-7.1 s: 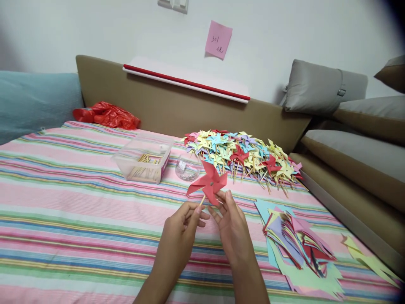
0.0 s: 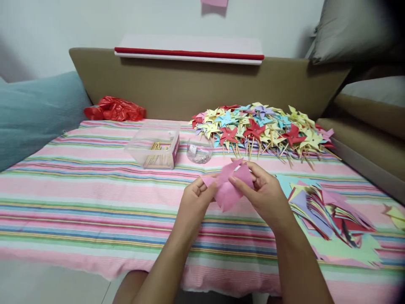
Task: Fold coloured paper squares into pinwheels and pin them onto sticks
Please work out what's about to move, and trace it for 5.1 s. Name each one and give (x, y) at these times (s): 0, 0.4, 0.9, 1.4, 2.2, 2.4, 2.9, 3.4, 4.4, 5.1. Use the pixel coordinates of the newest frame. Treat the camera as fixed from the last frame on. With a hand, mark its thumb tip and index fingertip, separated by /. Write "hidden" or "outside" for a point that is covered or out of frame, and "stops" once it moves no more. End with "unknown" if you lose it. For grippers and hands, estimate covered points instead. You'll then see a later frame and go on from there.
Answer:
pink pinwheel paper: (228, 182) (230, 186) (215, 181) (220, 177) (224, 180) (231, 187) (232, 192) (236, 184) (221, 182) (226, 181)
left hand: (223, 178)/(225, 173) (233, 186)/(230, 197) (216, 179)/(217, 187) (223, 182)/(219, 207) (224, 187)/(222, 196) (231, 193)/(228, 194) (233, 197)/(226, 178) (236, 191)/(232, 193) (222, 182)/(218, 192) (226, 185)/(222, 193)
right hand: (231, 177)/(230, 161) (233, 183)/(235, 164) (224, 207)/(225, 197) (231, 187)/(230, 188) (253, 178)/(247, 172) (248, 183)/(236, 180) (234, 192)/(231, 195) (238, 183)/(232, 184) (229, 191)/(228, 191) (229, 190)/(231, 191)

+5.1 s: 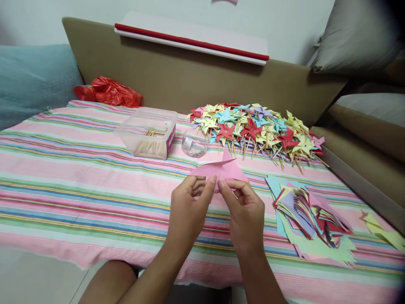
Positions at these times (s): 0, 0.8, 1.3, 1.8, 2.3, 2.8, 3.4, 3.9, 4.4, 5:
pink pinwheel paper: (219, 173) (219, 174) (214, 170) (223, 187) (236, 177) (234, 178) (224, 178) (205, 168) (215, 174) (219, 174)
left hand: (219, 177)/(214, 185) (220, 178)/(215, 187) (215, 174)/(200, 182) (218, 189)/(211, 156) (214, 177)/(204, 153) (215, 182)/(218, 162) (222, 178)/(219, 186) (202, 167)/(203, 176) (215, 174)/(201, 193) (219, 177)/(213, 193)
right hand: (221, 183)/(223, 184) (221, 183)/(224, 184) (243, 178)/(253, 175) (225, 190)/(219, 184) (233, 180)/(227, 180) (234, 179)/(230, 179) (224, 179)/(219, 176) (214, 191)/(216, 179) (222, 183)/(222, 184) (222, 181)/(225, 185)

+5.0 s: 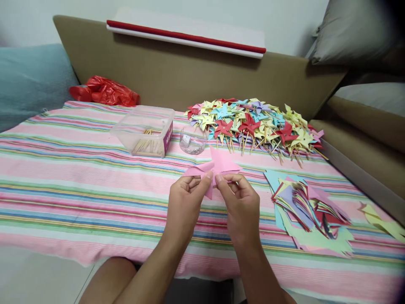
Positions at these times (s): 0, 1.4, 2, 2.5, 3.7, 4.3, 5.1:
pink pinwheel paper: (215, 170) (211, 169) (216, 182) (217, 187) (209, 170) (198, 166) (213, 171)
left hand: (215, 173)/(209, 189) (211, 171)/(199, 184) (213, 181)/(195, 195) (215, 185)/(207, 196) (211, 170)/(212, 173) (202, 167)/(199, 174) (219, 176)/(215, 184)
right hand: (218, 177)/(221, 180) (210, 184)/(214, 182) (222, 183)/(215, 180) (217, 187)/(213, 184) (227, 172)/(222, 166) (208, 186)/(204, 187) (220, 177)/(221, 178)

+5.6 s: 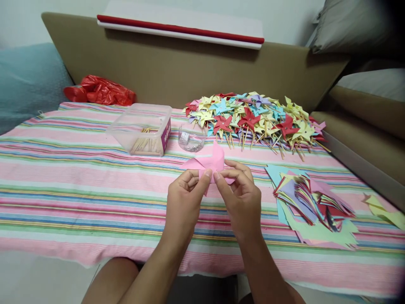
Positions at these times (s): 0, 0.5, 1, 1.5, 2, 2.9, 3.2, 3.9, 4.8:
pink pinwheel paper: (211, 168) (136, 140) (99, 147) (81, 153) (95, 153) (151, 144) (187, 155) (201, 163) (221, 174)
small metal pin: hidden hidden hidden hidden hidden hidden hidden (237, 174) (222, 180)
left hand: (216, 170)/(209, 185) (145, 146)/(145, 152) (102, 149)/(108, 160) (85, 157)/(90, 166) (95, 159)/(98, 169) (156, 149)/(155, 159) (189, 160)/(182, 174) (203, 165)/(190, 183) (218, 179)/(209, 191)
right hand: (217, 175)/(217, 176) (234, 169)/(227, 173) (192, 133)/(192, 137) (190, 147)/(193, 145) (190, 145)/(195, 143) (241, 191)/(239, 175) (237, 190)/(235, 179) (244, 178)/(241, 174) (230, 182)/(224, 182)

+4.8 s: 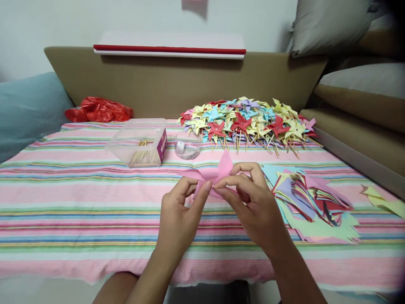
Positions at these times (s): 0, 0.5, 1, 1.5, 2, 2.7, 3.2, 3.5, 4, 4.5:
pink pinwheel paper: (213, 180) (215, 183) (217, 185) (219, 184) (222, 188) (222, 200) (220, 193) (231, 171) (238, 165) (242, 166)
left hand: (210, 185)/(203, 197) (214, 189)/(212, 196) (216, 190)/(215, 195) (216, 191)/(216, 194) (217, 195)/(220, 190) (204, 200)/(220, 197) (210, 195)/(220, 190) (173, 160)/(166, 151) unknown
right hand: (221, 187)/(216, 187) (223, 189)/(218, 190) (224, 188)/(222, 188) (224, 185)/(237, 172) (224, 188)/(226, 192) (228, 194)/(225, 196) (222, 191)/(220, 192) (229, 172)/(227, 174) (238, 168)/(233, 170) (242, 168)/(236, 169)

